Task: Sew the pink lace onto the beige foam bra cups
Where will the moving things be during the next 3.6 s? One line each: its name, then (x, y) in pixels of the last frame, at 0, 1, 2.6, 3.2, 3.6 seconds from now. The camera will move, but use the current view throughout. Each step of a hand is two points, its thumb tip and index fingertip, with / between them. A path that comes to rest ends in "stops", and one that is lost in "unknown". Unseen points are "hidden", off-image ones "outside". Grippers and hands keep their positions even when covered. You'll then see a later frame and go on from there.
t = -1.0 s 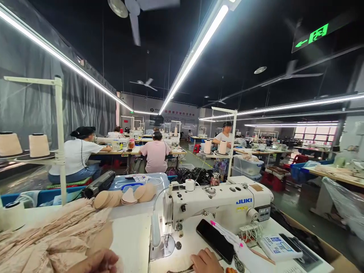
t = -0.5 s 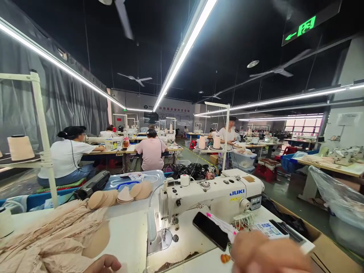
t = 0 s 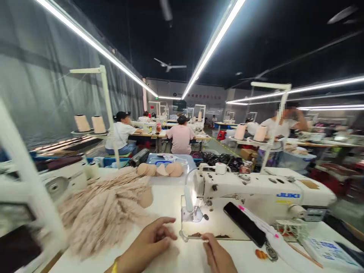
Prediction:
pink lace piece: hidden (172, 245) (170, 259) (173, 241) (175, 245)
metal thread snips: hidden (213, 240) (226, 238) stops
left hand: (174, 237)/(176, 221) (133, 196)/(139, 186) (180, 234)/(174, 241) unknown

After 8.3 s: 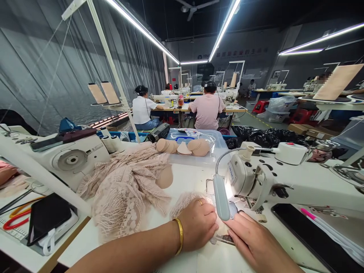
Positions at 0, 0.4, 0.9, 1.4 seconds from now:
pink lace piece: (186, 203) (191, 197) (196, 189) (197, 187)
left hand: (218, 225)/(212, 225) (220, 223)/(211, 220) (220, 218)/(217, 213) (221, 216)/(217, 213)

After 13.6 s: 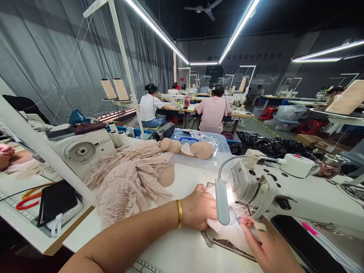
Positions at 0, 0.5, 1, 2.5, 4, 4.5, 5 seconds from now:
pink lace piece: (227, 226) (213, 197) (211, 189) (201, 189) stops
beige foam bra cup: (227, 224) (219, 207) (215, 196) (210, 191) stops
pink lace piece: hidden hidden hidden (186, 244) (190, 248) (191, 261) (198, 253)
beige foam bra cup: (167, 175) (167, 175) (167, 175) (167, 175) (176, 178) (192, 228) (207, 232)
left hand: (210, 222)/(212, 221) (216, 237)/(210, 235) (218, 230)/(211, 228) (146, 255)/(155, 264) (170, 179)/(172, 179) (186, 248)/(192, 225) (188, 243)/(187, 237)
right hand: (245, 229)/(243, 224) (240, 239)/(231, 238) (238, 233)/(227, 229) (223, 255)/(216, 246) (206, 217)/(209, 232) (196, 245)/(196, 247) unknown

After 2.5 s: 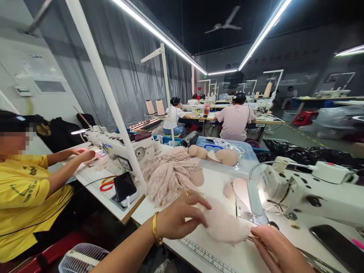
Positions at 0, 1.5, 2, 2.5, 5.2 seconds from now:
pink lace piece: (225, 224) (228, 230) (229, 238) (236, 234) (254, 223)
beige foam bra cup: (197, 177) (206, 178) (225, 220) (240, 225) (252, 218)
left hand: (200, 221)/(207, 227) (204, 177)/(205, 177) (225, 227)/(228, 212) (225, 226)/(224, 220) unknown
right hand: (258, 241)/(250, 234) (240, 207)/(243, 222) (234, 226)/(232, 231) unknown

